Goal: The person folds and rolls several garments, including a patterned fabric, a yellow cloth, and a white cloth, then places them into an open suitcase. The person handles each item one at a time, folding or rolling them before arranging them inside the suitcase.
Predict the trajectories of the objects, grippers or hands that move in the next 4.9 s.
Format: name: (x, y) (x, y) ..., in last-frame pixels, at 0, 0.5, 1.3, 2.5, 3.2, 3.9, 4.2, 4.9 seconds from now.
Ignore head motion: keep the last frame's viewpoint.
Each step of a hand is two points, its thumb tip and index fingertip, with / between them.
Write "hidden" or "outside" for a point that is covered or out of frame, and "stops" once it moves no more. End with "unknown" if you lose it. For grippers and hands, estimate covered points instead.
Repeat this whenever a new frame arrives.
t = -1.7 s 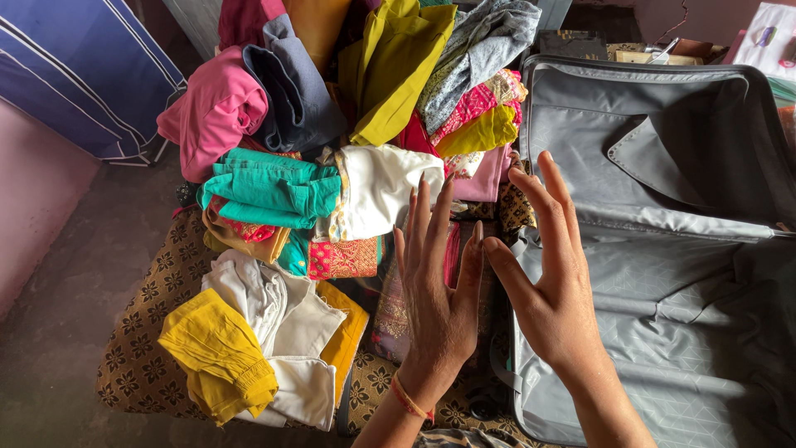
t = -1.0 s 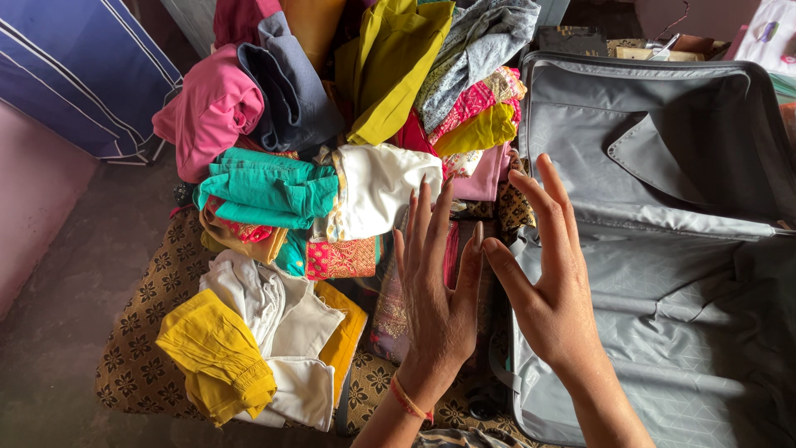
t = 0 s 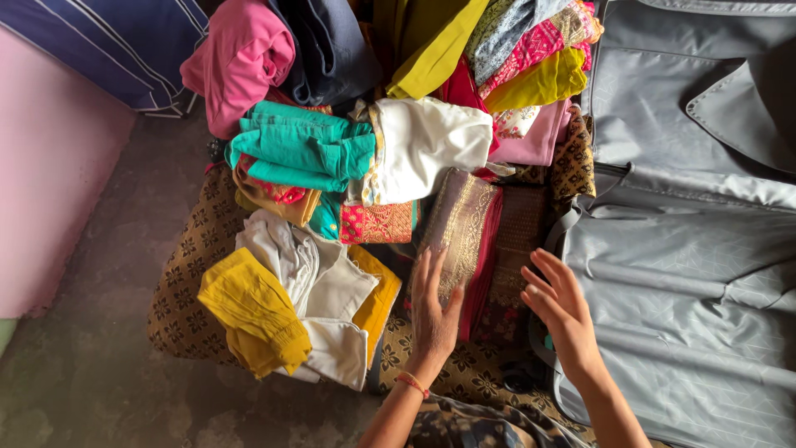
folded maroon and gold patterned fabric: (470, 259) (470, 259) (468, 266) (481, 292) (484, 287) (472, 299) (465, 288) (469, 295)
left hand: (463, 280)/(441, 247) (439, 258)/(409, 241) (455, 291)/(427, 264) (476, 298)/(440, 286) (486, 304)/(462, 292) (465, 304)/(417, 284) (472, 326)/(442, 276) (470, 370)/(444, 316)
right hand: (535, 286)/(539, 252) (498, 265)/(509, 244) (464, 285)/(480, 263) (492, 295)/(500, 288) (489, 284)/(505, 275) (477, 297)/(484, 322) (471, 311)/(490, 325) (476, 298)/(503, 277)

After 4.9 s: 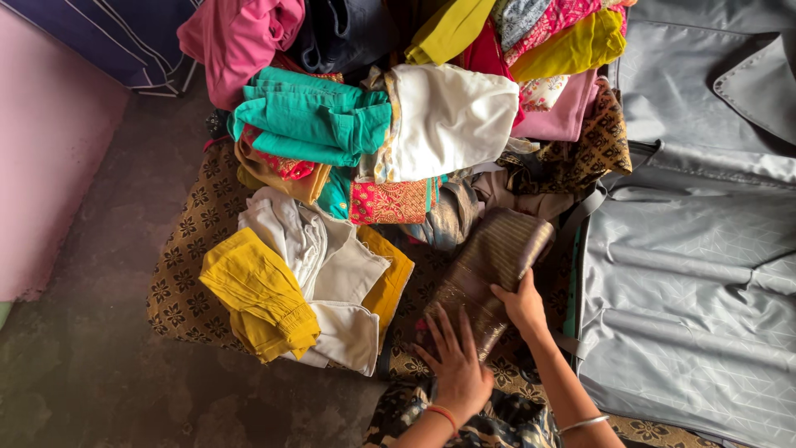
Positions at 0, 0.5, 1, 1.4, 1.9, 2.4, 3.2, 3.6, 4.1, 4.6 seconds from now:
folded maroon and gold patterned fabric: (485, 284) (489, 282) (494, 287) (502, 274) (513, 276) (528, 286) (626, 331) (716, 356) (761, 365) (751, 380)
left hand: (486, 361)/(459, 305) (471, 335)/(427, 305) (427, 325)/(392, 317) (428, 320)/(423, 303) (412, 311)/(418, 292) (426, 295)/(434, 276) (508, 312)/(512, 290) (593, 344)/(582, 321) (640, 351)/(628, 330) (638, 362)/(608, 340)
right hand: (492, 286)/(521, 265) (494, 288)/(484, 299) (508, 296)/(497, 297) (512, 286)/(500, 283) (681, 268)/(594, 254) (650, 299)/(637, 289) (751, 369)/(734, 353) outside outside outside

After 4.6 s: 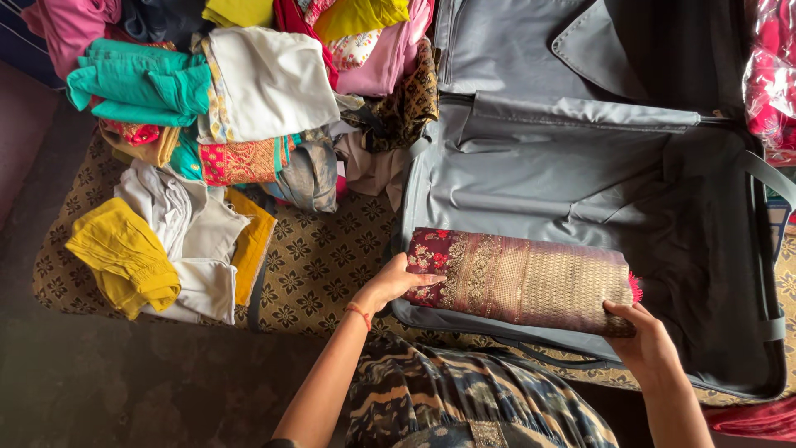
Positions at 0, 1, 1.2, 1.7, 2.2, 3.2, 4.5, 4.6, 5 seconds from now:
folded maroon and gold patterned fabric: (520, 281) (507, 292) stops
left hand: (437, 278)/(427, 266) (439, 294)/(416, 281) (420, 284)/(417, 254) (476, 304)/(479, 263) (474, 312)/(480, 266) (417, 260)/(411, 227) (184, 236)/(147, 224) (179, 236)/(138, 224) (171, 257)/(133, 233)
right hand: (614, 301)/(610, 297) (574, 319)/(577, 310) (572, 315)/(605, 302) (503, 314)/(511, 261) (502, 313)/(513, 262) (432, 276)/(438, 226) (207, 247)/(202, 202) (200, 242)/(194, 197) (191, 250)/(185, 205)

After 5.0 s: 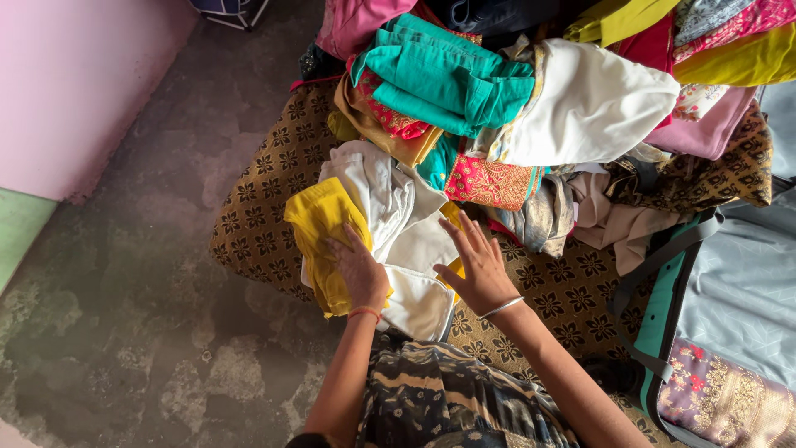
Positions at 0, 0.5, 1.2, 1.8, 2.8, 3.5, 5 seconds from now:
mustard yellow trousers: (331, 241) (522, 282) (552, 291) (518, 290) (504, 294) (500, 287) (496, 292)
left hand: (368, 254)/(341, 218) (535, 260)/(512, 211) (531, 249)/(517, 248) (499, 250)/(493, 246) (406, 248)/(398, 232) (413, 250)/(394, 233) (442, 255)/(436, 197)
right hand: (434, 270)/(443, 219) (540, 279)/(542, 234) (607, 312)/(631, 289) (550, 323)/(558, 317) (623, 325)/(645, 317) (574, 314)/(607, 318) (556, 330)/(583, 337)

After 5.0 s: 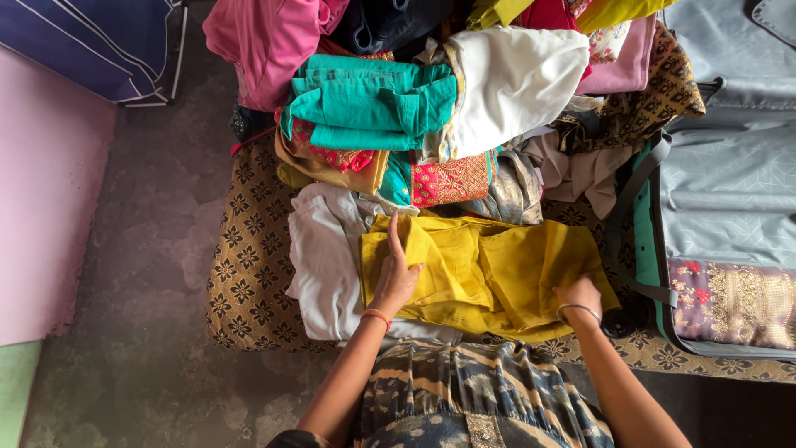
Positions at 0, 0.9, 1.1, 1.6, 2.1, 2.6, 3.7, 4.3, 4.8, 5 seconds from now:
mustard yellow trousers: (485, 276) (487, 271) (486, 273) (485, 277) (485, 278) (517, 271) (486, 270) (479, 271) (477, 267) (497, 264)
left hand: (420, 264)/(394, 211) (411, 246)/(403, 257) (401, 248)/(398, 268) (397, 256)/(397, 254) (420, 269)/(404, 244) (501, 308)/(499, 261) (509, 231)/(518, 235) (521, 275)/(516, 277) (529, 303)/(520, 281) (513, 267)/(518, 264)
right hand: (553, 287)/(579, 283) (471, 277)/(463, 261) (500, 279)/(507, 253) (538, 274)/(550, 261) (563, 272)/(585, 279) (628, 257)/(646, 250) (553, 297)/(558, 279) (553, 265)/(536, 242) (562, 250)/(548, 240) (571, 241)/(569, 229)

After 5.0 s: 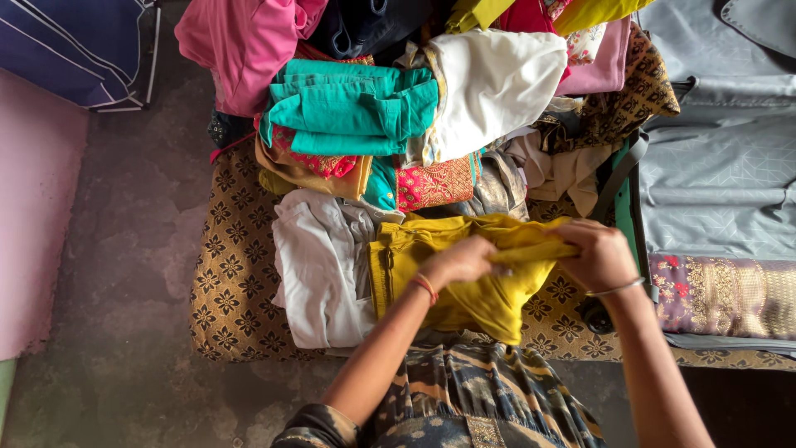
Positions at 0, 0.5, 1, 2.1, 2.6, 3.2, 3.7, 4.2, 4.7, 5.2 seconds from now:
mustard yellow trousers: (479, 269) (583, 221) (539, 266) (533, 272) (523, 271) (534, 265) (544, 266) (548, 271) (540, 278) (515, 275)
left hand: (495, 272)/(501, 268) (565, 157)/(601, 121) (498, 262)/(506, 249) (532, 261)/(533, 271) (515, 263)/(519, 261) (529, 264)/(535, 240) (536, 260)/(510, 224) (542, 255)/(520, 233) (535, 256)/(524, 252) (525, 255)/(526, 257)
right hand: (551, 247)/(549, 235) (705, 171)/(723, 172) (580, 276)/(577, 254) (576, 297)/(551, 241) (563, 273)/(546, 260) (570, 240)/(568, 225) (598, 236)/(580, 222) (586, 240)/(584, 222) (572, 265)/(565, 264) (541, 301)/(538, 272)

